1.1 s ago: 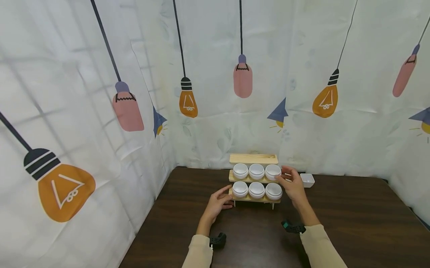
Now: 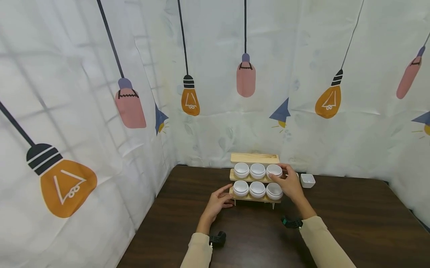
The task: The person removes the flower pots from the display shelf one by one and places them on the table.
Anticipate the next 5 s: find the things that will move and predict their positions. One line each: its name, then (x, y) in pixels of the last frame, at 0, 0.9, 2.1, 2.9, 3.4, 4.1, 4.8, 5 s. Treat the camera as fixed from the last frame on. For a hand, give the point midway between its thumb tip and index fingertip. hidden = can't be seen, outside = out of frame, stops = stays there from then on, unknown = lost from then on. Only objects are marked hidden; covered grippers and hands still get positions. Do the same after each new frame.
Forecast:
round white flower pot: (274, 172) (274, 171) (274, 171) (278, 172) (283, 175) (287, 178) (291, 181) (292, 183)
right hand: (268, 171) (268, 170) (268, 171) (271, 171) (276, 174) (280, 177) (286, 180) (286, 181)

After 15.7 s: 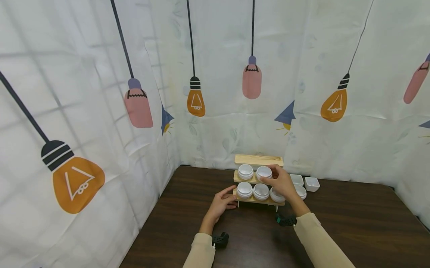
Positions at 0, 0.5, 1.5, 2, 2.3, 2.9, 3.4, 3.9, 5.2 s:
round white flower pot: (264, 173) (265, 174) (266, 173) (268, 172) (270, 172) (275, 173) (280, 175) (286, 177) (297, 182)
right hand: (258, 173) (259, 173) (260, 172) (262, 171) (264, 171) (269, 173) (275, 174) (280, 177) (293, 181)

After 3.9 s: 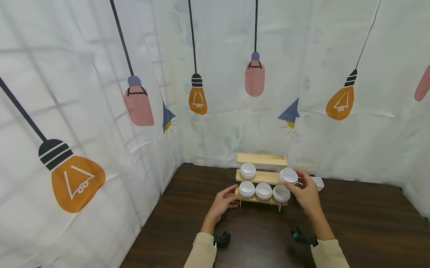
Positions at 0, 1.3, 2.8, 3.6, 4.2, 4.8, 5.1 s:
round white flower pot: (289, 177) (301, 182) (316, 187) (321, 193) stops
right hand: (283, 177) (296, 181) (312, 188) (318, 194) stops

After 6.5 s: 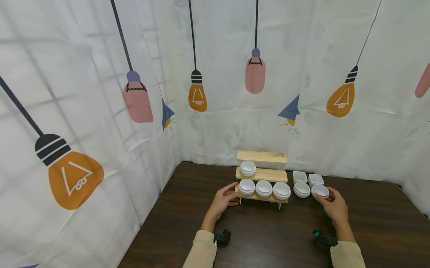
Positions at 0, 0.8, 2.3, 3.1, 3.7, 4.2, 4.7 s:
right hand: (318, 192) (323, 193) (260, 174) (246, 168) stops

